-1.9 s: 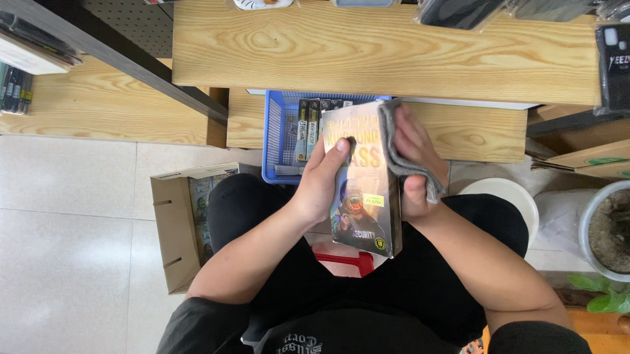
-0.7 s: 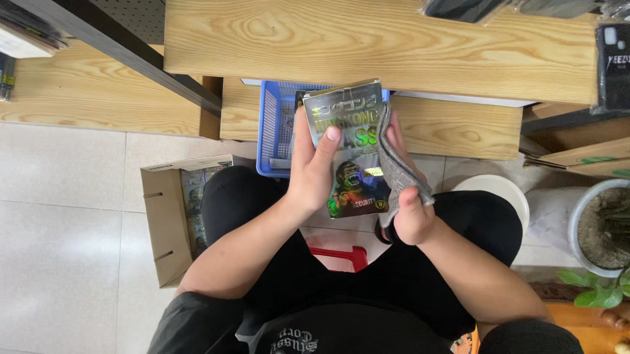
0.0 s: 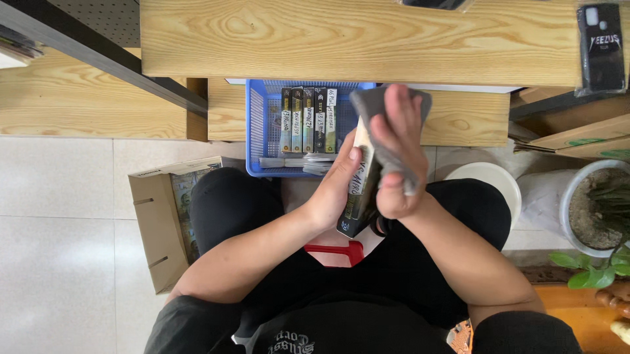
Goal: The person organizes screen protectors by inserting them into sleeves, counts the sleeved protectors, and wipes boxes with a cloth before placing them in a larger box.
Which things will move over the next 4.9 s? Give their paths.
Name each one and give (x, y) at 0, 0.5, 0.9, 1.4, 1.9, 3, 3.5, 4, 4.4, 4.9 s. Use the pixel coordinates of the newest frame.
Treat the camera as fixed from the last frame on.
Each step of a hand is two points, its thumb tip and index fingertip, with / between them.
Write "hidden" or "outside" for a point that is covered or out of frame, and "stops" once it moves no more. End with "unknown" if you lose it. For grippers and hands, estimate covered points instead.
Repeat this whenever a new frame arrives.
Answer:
holographic King Kong Glass screen protector box: (360, 179) (331, 128) (280, 113) (323, 135) (350, 184) (331, 152) (333, 162) (298, 125) stops
gray cleaning cloth: (384, 128) (336, 169) (358, 184) (325, 211) (376, 148) (406, 161) (362, 149) (320, 200) (318, 210) (385, 157)
left hand: (359, 147)/(369, 116) (298, 112)/(346, 101) (266, 93)/(244, 71) (292, 110)/(286, 77) (352, 146)/(343, 102) (323, 114)/(295, 72) (337, 122)/(306, 74) (274, 89)/(256, 62) (276, 95)/(263, 69) (280, 96)/(300, 79)
right hand: (396, 179)/(378, 112) (321, 228)/(308, 175) (389, 181)/(338, 149) (345, 268)/(312, 211) (384, 196)/(368, 129) (460, 173)/(441, 156) (359, 206)/(356, 132) (337, 262)/(310, 191) (337, 269)/(307, 206) (436, 131)/(388, 120)

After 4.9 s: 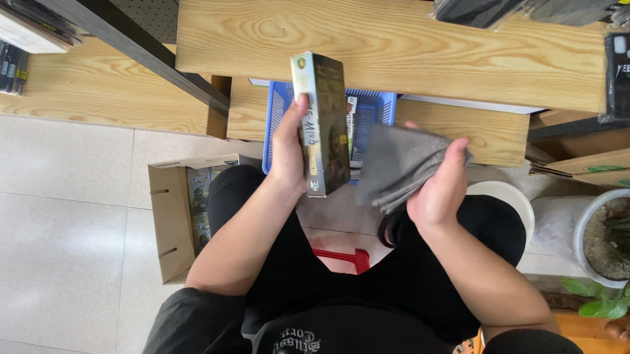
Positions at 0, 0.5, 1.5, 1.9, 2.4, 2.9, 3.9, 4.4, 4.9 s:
holographic King Kong Glass screen protector box: (323, 124) (341, 121) (319, 164) (317, 170) (314, 174) (309, 121) (379, 190) (329, 116) (365, 185)
gray cleaning cloth: (406, 165) (350, 166) (376, 162) (375, 188) (363, 197) (375, 189) (414, 128) (357, 178) (393, 131)
left hand: (309, 98)/(326, 83) (311, 98)/(355, 90) (273, 181)/(281, 92) (261, 203)/(272, 110) (243, 222)/(254, 121) (250, 141)/(276, 78) (378, 160)/(392, 132) (303, 92)/(339, 85) (371, 146)/(381, 120)
right hand: (459, 143)/(411, 129) (335, 217)/(325, 162) (402, 145)/(353, 125) (393, 157)/(350, 134) (376, 168)/(346, 154) (386, 149)/(358, 132) (404, 165)/(416, 102) (359, 234)/(341, 175) (391, 159)/(400, 101)

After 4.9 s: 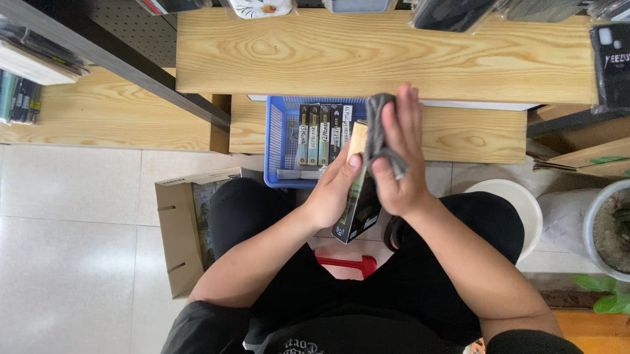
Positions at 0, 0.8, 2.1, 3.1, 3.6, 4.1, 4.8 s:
holographic King Kong Glass screen protector box: (358, 187) (337, 159) (341, 162) (360, 194) (373, 194) (371, 161) hidden
gray cleaning cloth: (381, 133) (349, 152) (358, 142) (384, 148) (403, 176) (434, 125) (492, 65)
left hand: (360, 149)/(371, 124) (333, 126)/(356, 116) (340, 131)/(349, 106) (354, 165)/(371, 127) (375, 193)/(389, 142) (340, 185)/(360, 129) outside/(270, 347)
right hand: (381, 160)/(386, 104) (338, 190)/(336, 141) (347, 187)/(348, 132) (371, 199)/(370, 138) (391, 207)/(378, 161) (456, 86)/(424, 85) (514, 68)/(515, 64)

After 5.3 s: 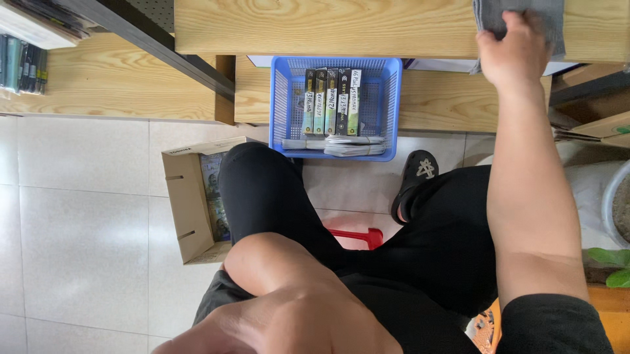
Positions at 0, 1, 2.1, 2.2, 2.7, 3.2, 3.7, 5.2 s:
holographic King Kong Glass screen protector box: hidden (244, 253) (358, 84) (359, 82) (377, 86) (378, 87) (362, 69) (381, 58)
left hand: (231, 178)/(268, 142) (325, 185)/(358, 66) (355, 116)/(382, 47) (353, 115)/(381, 46) (367, 121)/(376, 38) (377, 123)/(376, 59) (371, 107)/(340, 19) outside/(434, 341)
right hand: (484, 31)/(503, 15) (448, 23)/outside (405, 86)/(404, 41) (397, 94)/(401, 41) (422, 69)/(414, 38) (427, 63)/(420, 27) (376, 100)/(388, 86) (436, 44)/(454, 41)

